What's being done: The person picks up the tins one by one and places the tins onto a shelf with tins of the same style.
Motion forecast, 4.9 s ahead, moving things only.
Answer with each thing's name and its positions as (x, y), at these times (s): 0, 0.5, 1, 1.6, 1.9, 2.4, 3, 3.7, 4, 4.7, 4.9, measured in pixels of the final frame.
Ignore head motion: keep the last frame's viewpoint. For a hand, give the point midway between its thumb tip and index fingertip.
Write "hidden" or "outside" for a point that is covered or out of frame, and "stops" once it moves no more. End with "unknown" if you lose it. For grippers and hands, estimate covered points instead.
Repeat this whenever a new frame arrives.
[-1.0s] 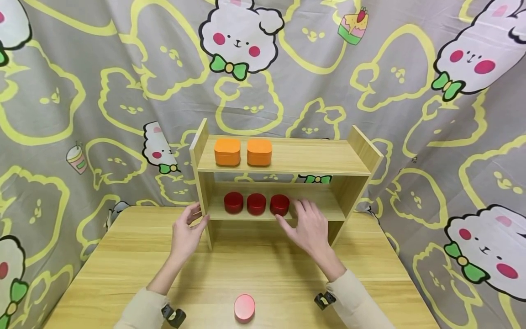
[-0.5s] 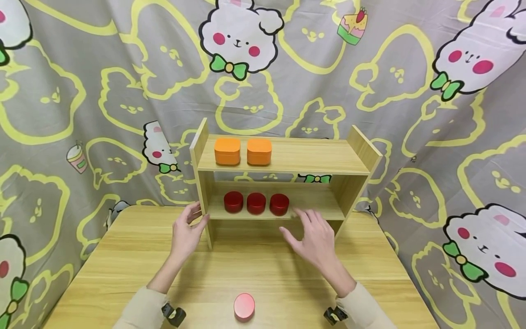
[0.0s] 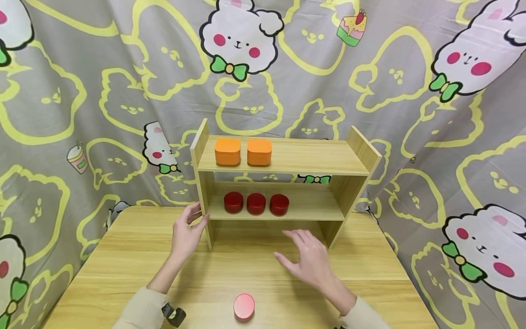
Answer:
round red tin: (244, 308) (244, 308) (244, 308) (244, 308) (244, 308) (244, 308) (244, 308) (242, 306) (244, 307) (256, 303) (259, 300)
right hand: (279, 245) (270, 268) (261, 288) (254, 302) (251, 305) (246, 307) (244, 308) (241, 310) (243, 313) (255, 309) (258, 305)

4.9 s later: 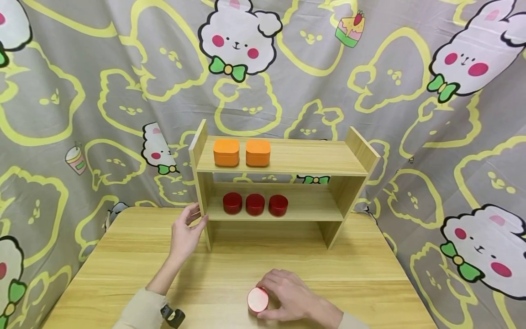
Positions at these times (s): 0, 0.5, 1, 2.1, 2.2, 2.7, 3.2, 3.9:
round red tin: (258, 301) (266, 292) (280, 271) (297, 233) (297, 231) (298, 219) (300, 213) (299, 209)
right hand: (257, 306) (265, 297) (279, 276) (298, 236) (298, 233) (300, 223) (301, 216) (300, 211)

